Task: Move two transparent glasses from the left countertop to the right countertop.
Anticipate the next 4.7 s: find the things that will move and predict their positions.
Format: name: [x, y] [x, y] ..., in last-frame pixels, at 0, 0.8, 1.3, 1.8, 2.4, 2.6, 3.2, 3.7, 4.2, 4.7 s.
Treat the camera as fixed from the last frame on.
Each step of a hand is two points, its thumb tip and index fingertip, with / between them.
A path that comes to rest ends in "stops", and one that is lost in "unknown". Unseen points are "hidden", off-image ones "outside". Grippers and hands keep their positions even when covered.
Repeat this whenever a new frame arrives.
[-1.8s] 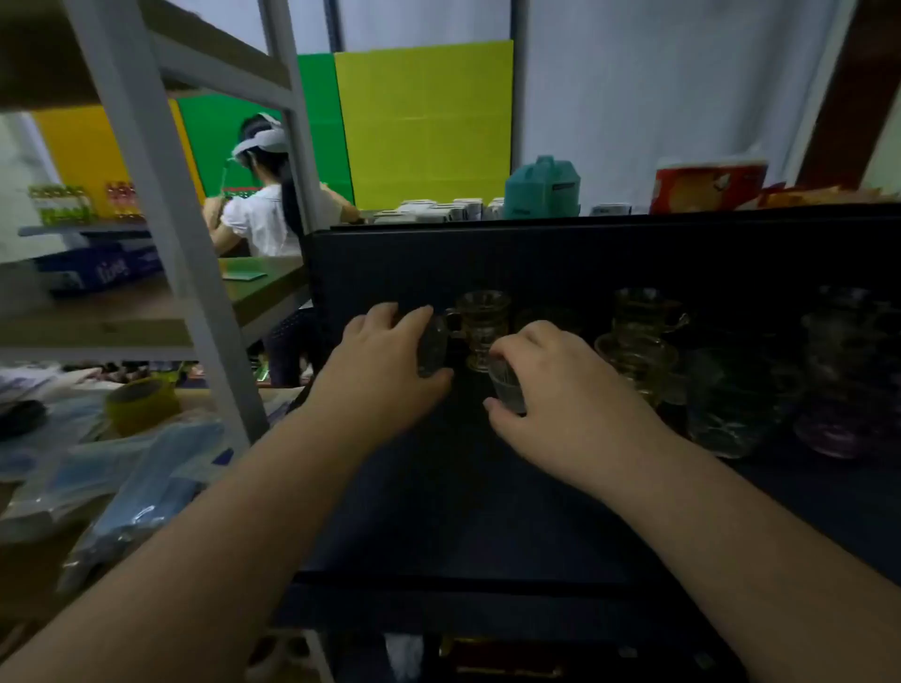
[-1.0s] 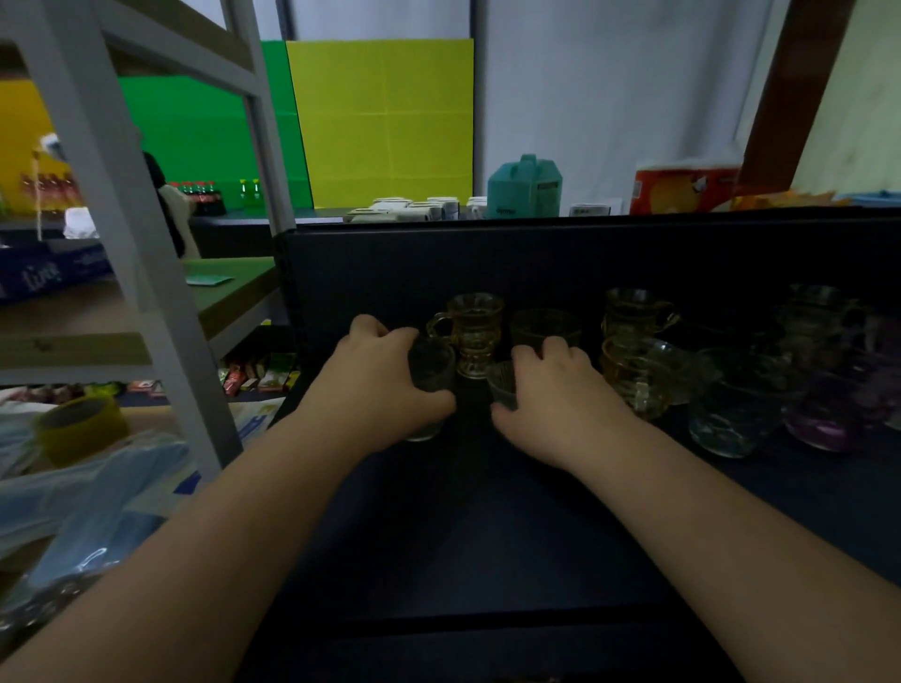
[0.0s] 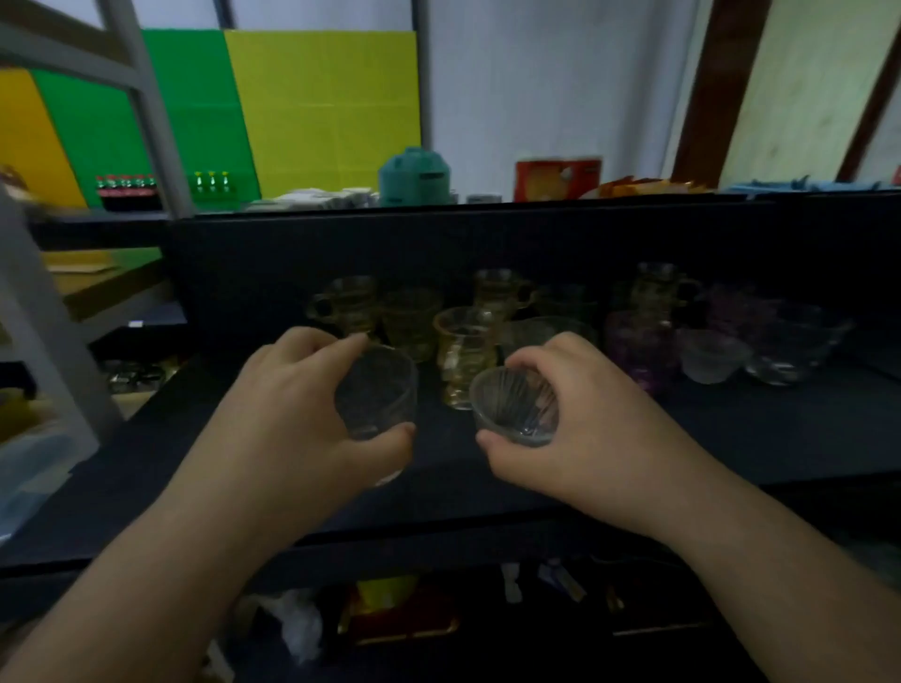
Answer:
clear glass tumbler: [377, 401] outside outside outside outside outside outside stops
small ribbed glass bowl: [514, 404] outside outside outside outside outside outside outside outside outside
left hand: [420, 433]/[373, 316] outside outside outside outside outside outside outside outside outside
right hand: [471, 444]/[491, 382] outside outside outside outside outside outside outside outside outside

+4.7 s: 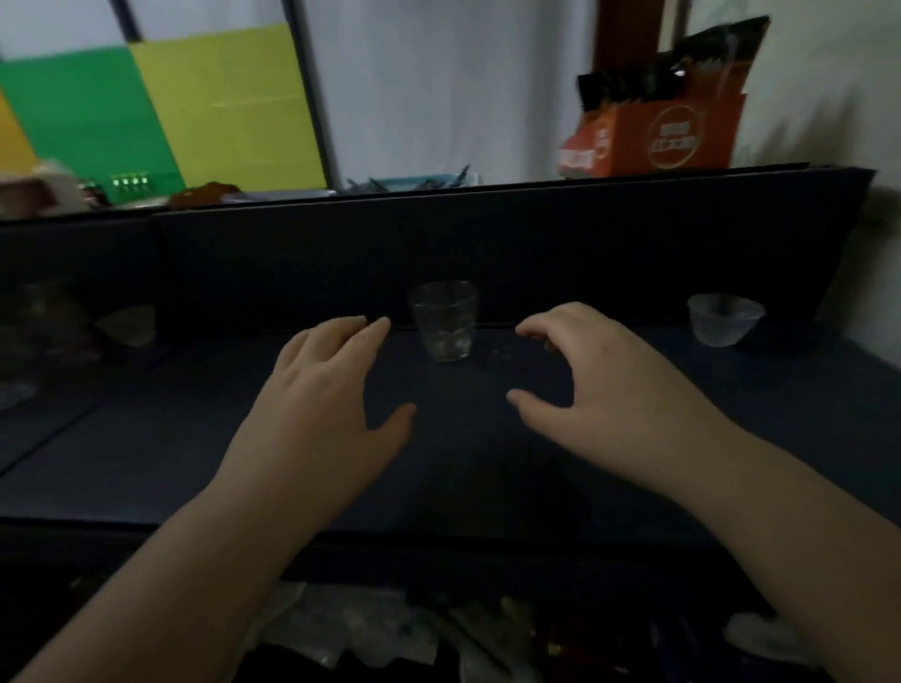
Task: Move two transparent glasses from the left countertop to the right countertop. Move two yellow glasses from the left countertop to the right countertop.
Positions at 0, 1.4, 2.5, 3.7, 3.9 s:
left hand: [421, 404]/[390, 300] outside outside outside outside
right hand: [503, 389]/[507, 321] outside outside outside outside

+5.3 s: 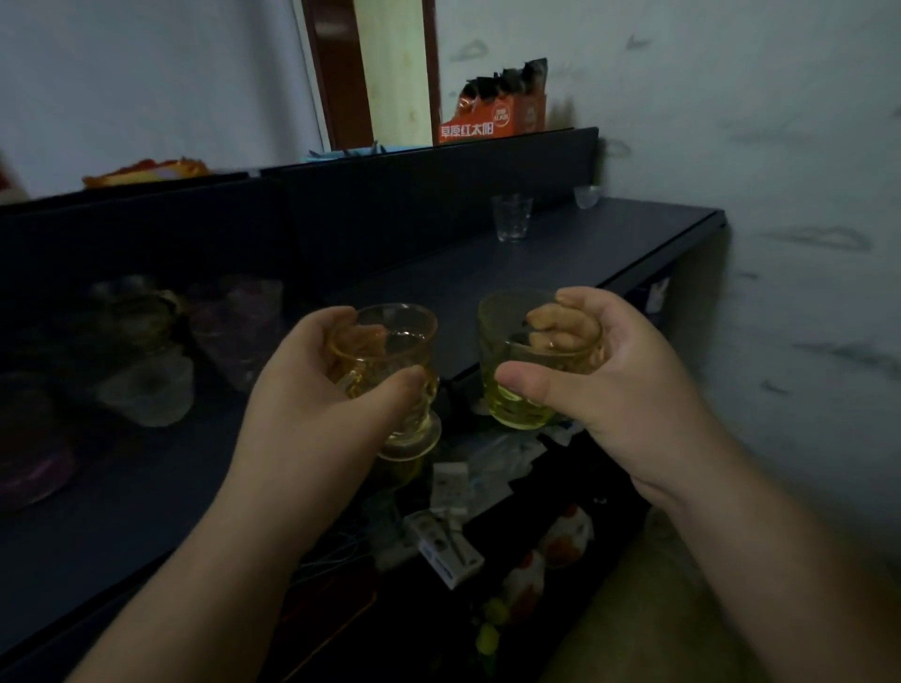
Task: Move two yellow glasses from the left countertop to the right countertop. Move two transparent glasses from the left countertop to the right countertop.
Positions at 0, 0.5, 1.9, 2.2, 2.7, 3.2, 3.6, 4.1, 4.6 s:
amber footed glass mug: [390, 375] [437, 256] [408, 241] stops
yellow glass tumbler: [529, 359] [533, 249] [552, 208] [568, 209] [535, 213] stops
left hand: [423, 374]/[366, 302] [461, 239]/[411, 207] [521, 213]/[483, 169] [574, 220]/[539, 176] [566, 221]/[531, 186] [554, 229]/[517, 191] [531, 262]/[480, 222] [392, 401]/[282, 351] [74, 509]/outside
right hand: [506, 380]/[547, 292] [521, 249]/[538, 209] [572, 203]/[551, 178] [581, 203]/[569, 179] [545, 204]/[541, 184] [588, 216]/[576, 196] [545, 246]/[520, 216] [427, 363]/[386, 320] [166, 443]/[106, 386]

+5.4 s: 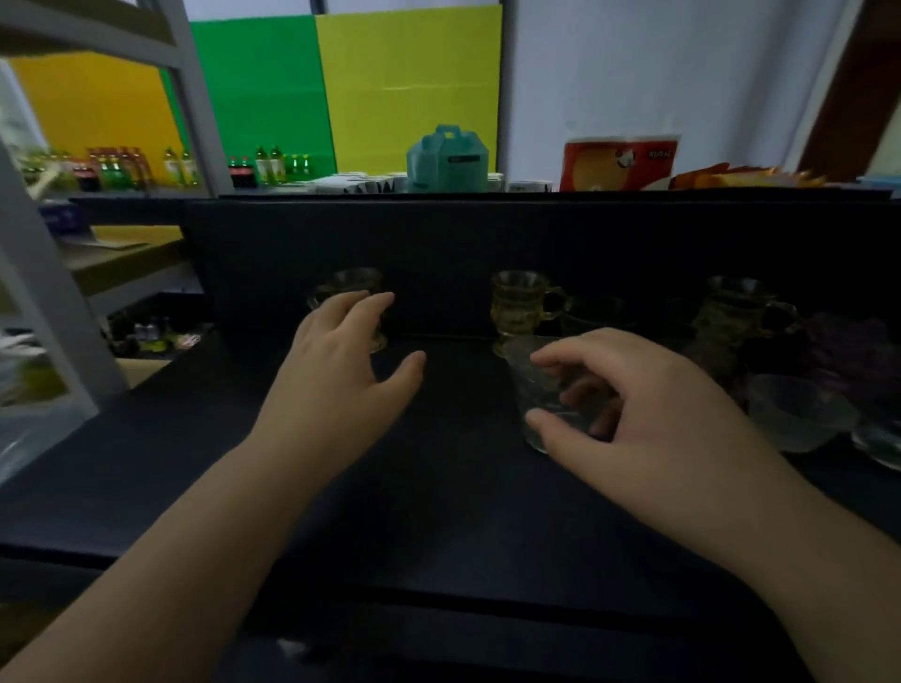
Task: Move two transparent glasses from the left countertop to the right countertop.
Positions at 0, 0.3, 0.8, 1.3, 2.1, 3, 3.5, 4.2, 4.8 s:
amber footed glass mug: [358, 289] [358, 289] [376, 316] [409, 362] [601, 468] outside outside outside outside
clear glass tumbler: [555, 397] [555, 397] [555, 397] [549, 397] [790, 479] hidden outside outside outside
left hand: [424, 352]/[393, 282] [385, 316]/[347, 252] [396, 308]/[364, 287] [438, 359]/[405, 274] [680, 538]/[616, 356] unknown
right hand: [530, 427]/[519, 366] [445, 377]/[440, 325] [494, 378]/[514, 322] [486, 389]/[544, 319] [738, 503]/[802, 372] unknown

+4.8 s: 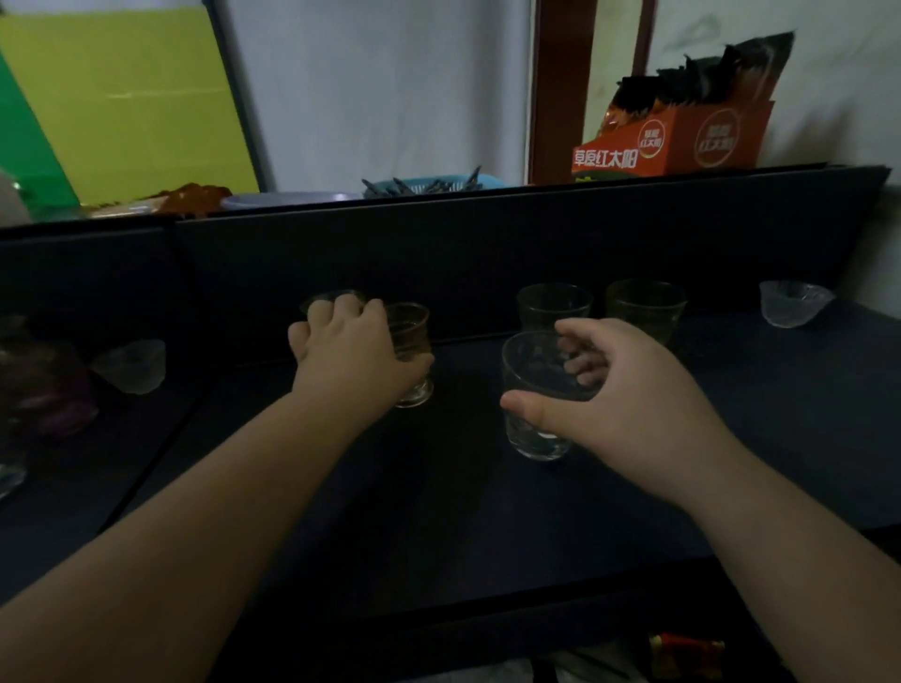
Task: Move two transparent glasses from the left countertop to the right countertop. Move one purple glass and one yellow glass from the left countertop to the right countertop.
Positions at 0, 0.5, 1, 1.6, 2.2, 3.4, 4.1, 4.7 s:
amber footed glass mug: [407, 351] [407, 330] stops
clear glass tumbler: [545, 394] [615, 366] [702, 357] [710, 358] stops
left hand: [433, 352]/[383, 321] [545, 368]/[524, 272] [666, 364]/[617, 269] [646, 396]/[576, 311] [294, 612]/[183, 489] outside outside outside
right hand: [509, 404]/[554, 311] [586, 364]/[624, 289] [698, 358]/[704, 282] [800, 404]/[786, 327] [440, 550]/[415, 454] outside outside outside

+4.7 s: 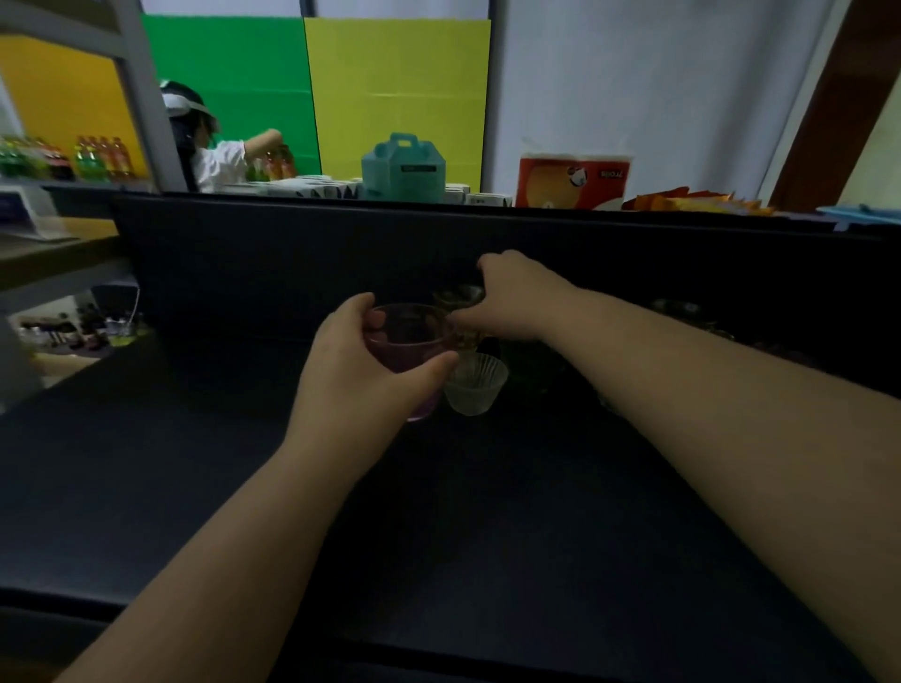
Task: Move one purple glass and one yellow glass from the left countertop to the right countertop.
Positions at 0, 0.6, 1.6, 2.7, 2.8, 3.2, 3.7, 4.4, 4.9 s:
purple glass tumbler: [411, 355] [402, 358] outside outside outside outside outside outside outside
amber footed glass mug: [460, 313] [452, 302] outside outside outside outside outside stops
left hand: [453, 362]/[376, 287] [447, 367]/[362, 285] outside outside outside outside outside outside outside
right hand: [446, 317]/[477, 282] [419, 284]/[463, 278] outside outside outside outside outside outside outside

